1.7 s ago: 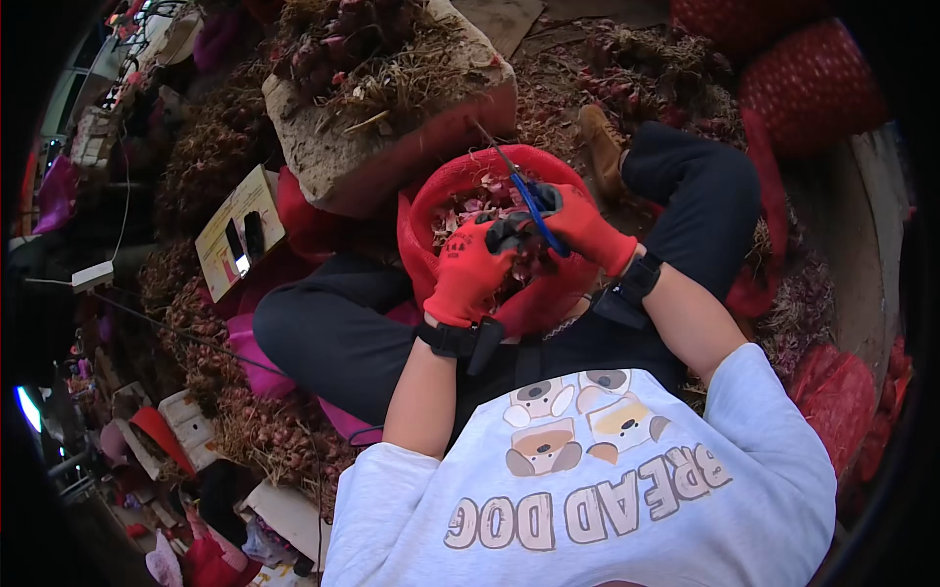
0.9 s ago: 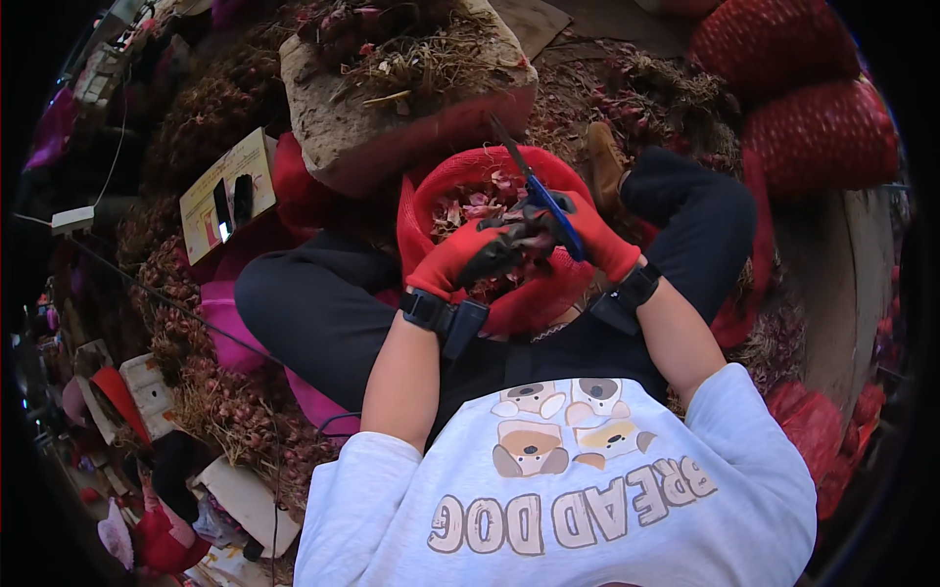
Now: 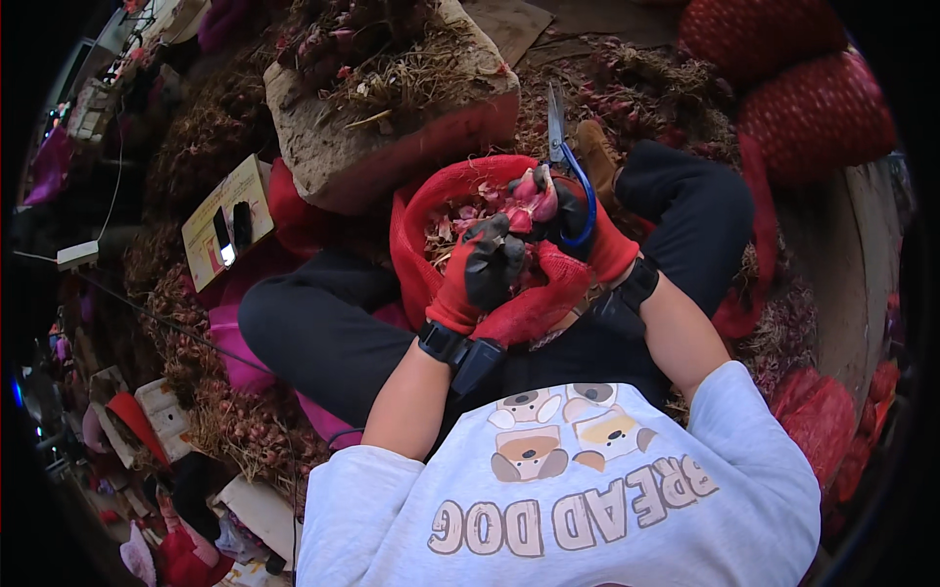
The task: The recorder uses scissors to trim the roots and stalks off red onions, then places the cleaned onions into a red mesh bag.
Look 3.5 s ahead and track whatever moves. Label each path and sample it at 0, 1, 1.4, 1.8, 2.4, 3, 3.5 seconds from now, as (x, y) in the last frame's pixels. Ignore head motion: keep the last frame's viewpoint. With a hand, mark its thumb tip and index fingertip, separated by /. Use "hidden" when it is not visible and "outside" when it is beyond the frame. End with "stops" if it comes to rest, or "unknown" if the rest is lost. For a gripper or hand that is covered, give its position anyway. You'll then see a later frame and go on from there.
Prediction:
blue-handled scissors: (560, 154) (605, 137) (549, 179) (542, 192) (567, 154) (573, 155) (513, 181)
small cluster of red onions: (529, 205) (480, 219) (496, 210) (508, 212) (445, 210) (452, 202) (448, 224)
left hand: (512, 241)/(521, 229) (472, 219)/(489, 201) (520, 250)/(523, 219) (511, 225)/(509, 203) (439, 207)/(446, 191) (432, 205)/(444, 189) (442, 217)/(437, 189)
right hand: (538, 209)/(530, 203) (571, 176)/(557, 165) (515, 208)/(514, 184) (525, 207)/(517, 191) (552, 185)/(523, 175) (551, 193)/(533, 174) (508, 232)/(514, 199)

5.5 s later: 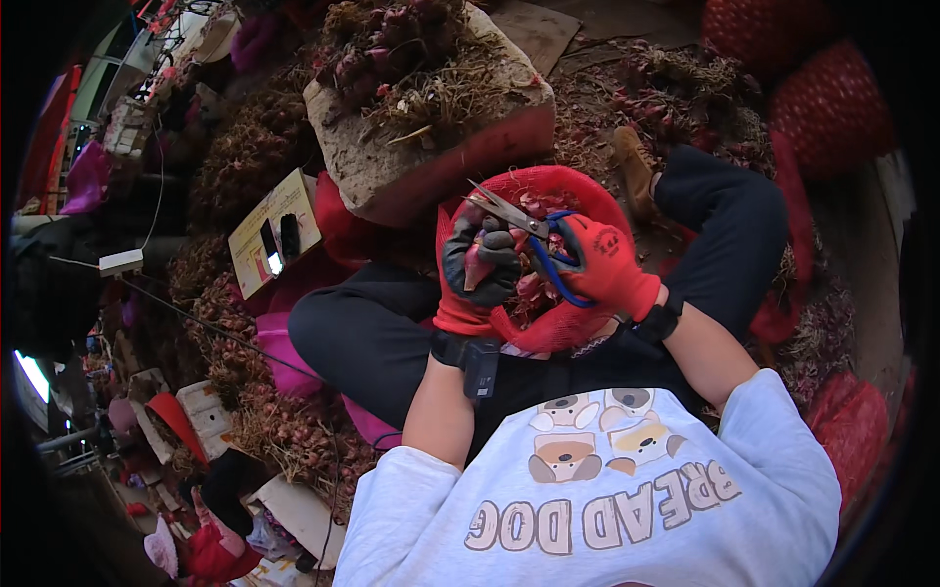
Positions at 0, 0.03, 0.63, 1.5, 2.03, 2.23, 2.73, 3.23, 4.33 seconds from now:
blue-handled scissors: (538, 229) (539, 229) (575, 186) (556, 216) (573, 198) (597, 185) (575, 196) (553, 229) (533, 264)
small cluster of red onions: (482, 249) (483, 250) (515, 242) (557, 296) (538, 252) (463, 267) (334, 429) (492, 279) (519, 289)
left hand: (468, 210)/(485, 213) (471, 211)/(488, 213) (507, 218)/(524, 224) (553, 273)/(566, 281) (544, 256)/(534, 222) (495, 274)/(484, 226) (310, 414)/(327, 394) (426, 277)/(446, 240) (536, 293)/(544, 278)
right hand: (548, 262)/(552, 231) (548, 263)/(552, 230) (560, 228)/(552, 201) (562, 246)/(556, 223) (556, 238)/(551, 222) (591, 208)/(569, 200) (574, 241)/(553, 218) (550, 274)/(529, 262) (544, 288)/(540, 257)

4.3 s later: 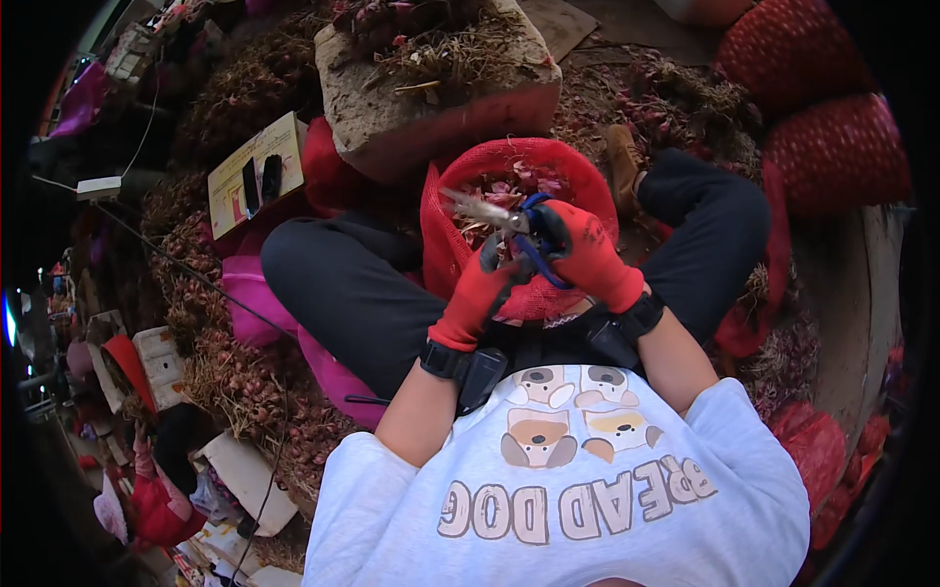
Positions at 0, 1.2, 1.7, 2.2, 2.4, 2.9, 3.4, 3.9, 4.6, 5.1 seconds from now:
blue-handled scissors: (521, 225) (559, 237) (556, 248) (558, 237) (557, 241) (552, 242) (560, 239) (558, 248) (561, 238) (560, 240)
small cluster of red onions: (502, 249) (463, 228) (482, 231) (474, 224) stops
left hand: (519, 255)/(529, 243) (478, 232)/(478, 208) (496, 239)/(489, 214) (479, 240)/(467, 205) (479, 249)/(470, 211) (480, 237)/(467, 205) (450, 222)/(470, 205) (473, 224)/(476, 204) (485, 236)/(472, 200) (479, 235)/(467, 204)
right hand: (529, 250)/(530, 218) (555, 268)/(582, 242) (561, 275)/(572, 252) (561, 266)/(577, 234) (565, 272)/(577, 243) (554, 269)/(569, 245) (560, 265)/(573, 242) (566, 274)/(581, 253) (563, 267)/(572, 248) (559, 267)/(571, 246)

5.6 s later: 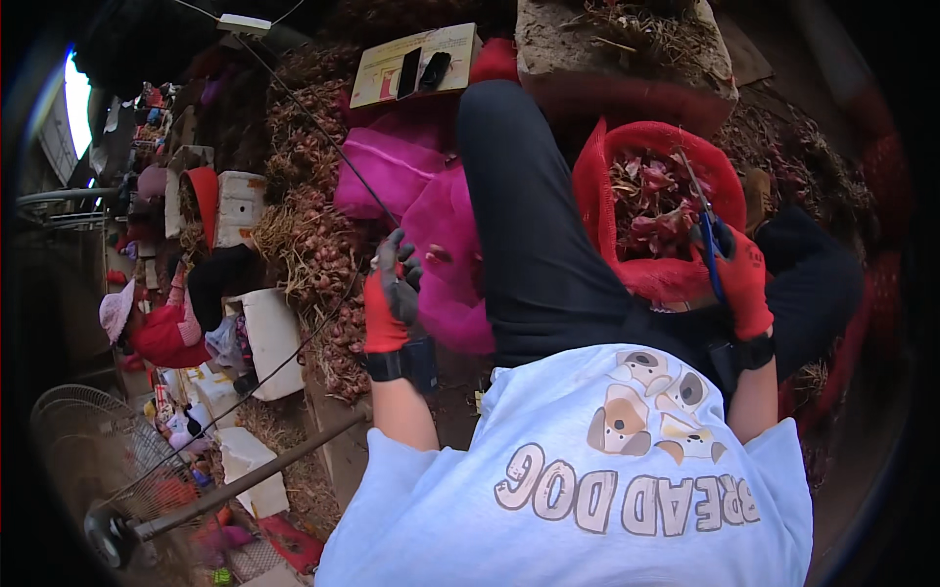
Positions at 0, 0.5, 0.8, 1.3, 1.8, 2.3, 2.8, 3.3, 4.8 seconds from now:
blue-handled scissors: (707, 217) (712, 185) (723, 200) (742, 194) (720, 199) (738, 202) (700, 203) (710, 203) (707, 210)
small cluster of red onions: (397, 266) (658, 213) (684, 214) (683, 217) (675, 210) (692, 213) (683, 208) (683, 220) (512, 146)
left hand: (388, 246)/(397, 230) (652, 169)/(686, 168) (668, 221)/(675, 198) (661, 218)/(670, 210) (657, 205)/(666, 202) (680, 206)/(690, 204) (675, 214)/(681, 196) (677, 224)/(687, 219) (507, 142)/(521, 130)
right hand: (703, 242)/(707, 224) (694, 221)/(672, 202) (695, 226)/(697, 201) (711, 229)/(700, 206) (697, 235)/(688, 229) (710, 212)/(703, 203) (680, 236)/(685, 217) (691, 224)/(702, 209) (695, 226)/(699, 223)

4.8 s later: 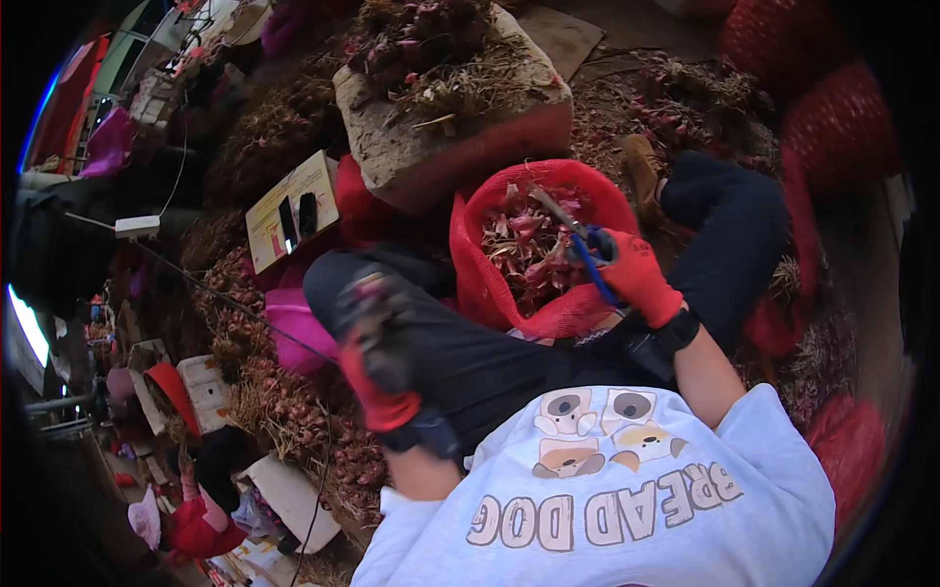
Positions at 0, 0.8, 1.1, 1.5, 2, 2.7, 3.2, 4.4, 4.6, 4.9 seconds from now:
blue-handled scissors: (579, 232) (604, 117) (613, 131) (609, 132) (626, 134) (631, 149) (633, 152) (657, 103) (649, 115) (638, 115)
bunch of dry cut stalks: (467, 91) (467, 91) (486, 79) (411, 112) (502, 172) (550, 234) (565, 240) (564, 276) stops
left hand: (364, 293)/(371, 274) (475, 136)/(451, 65) (458, 113)/(434, 74) (378, 135)/(377, 114) (473, 213)/(471, 183) (549, 266)/(539, 250) (584, 263)/(564, 241) (466, 65)/(440, 52) (458, 102)/(434, 85) (415, 98)/(441, 95)
right hand: (573, 257)/(579, 246) (611, 142)/(621, 123) (614, 154)/(632, 134) (617, 160)/(632, 138) (630, 162)/(650, 146) (627, 178)/(622, 183) (646, 176)/(651, 167) (647, 126)/(662, 108) (638, 143)/(657, 116) (627, 145)/(643, 119)

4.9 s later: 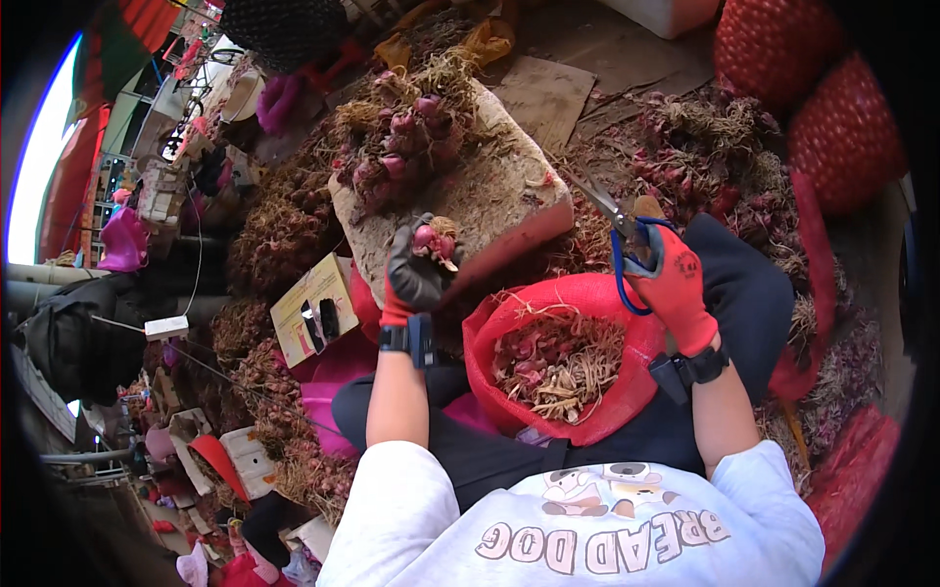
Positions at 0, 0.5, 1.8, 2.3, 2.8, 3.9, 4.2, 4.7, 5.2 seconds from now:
blue-handled scissors: (626, 225) (517, 323) (603, 196) (511, 203) (577, 350) (587, 353) (533, 342) (576, 306) (589, 296)
red onion with dry roots: (433, 239) (519, 340) (491, 355) (479, 337) (506, 339) (518, 344) (538, 361) (547, 349) (530, 340)
left hand: (398, 236)/(423, 225) (489, 335)/(540, 335) (479, 348)/(479, 322) (458, 342)/(488, 331) (496, 355)/(491, 322) (497, 346)/(521, 330) (545, 369)/(547, 353) (536, 355)/(543, 334) (524, 363)/(525, 332)
right hand: (615, 264)/(631, 227) (531, 350)/(530, 328) (576, 208)/(563, 207) (505, 218)/(503, 214) (576, 388)/(586, 362) (586, 385)/(585, 360) (541, 376)/(535, 352) (567, 344)/(561, 337) (579, 325)/(570, 318)

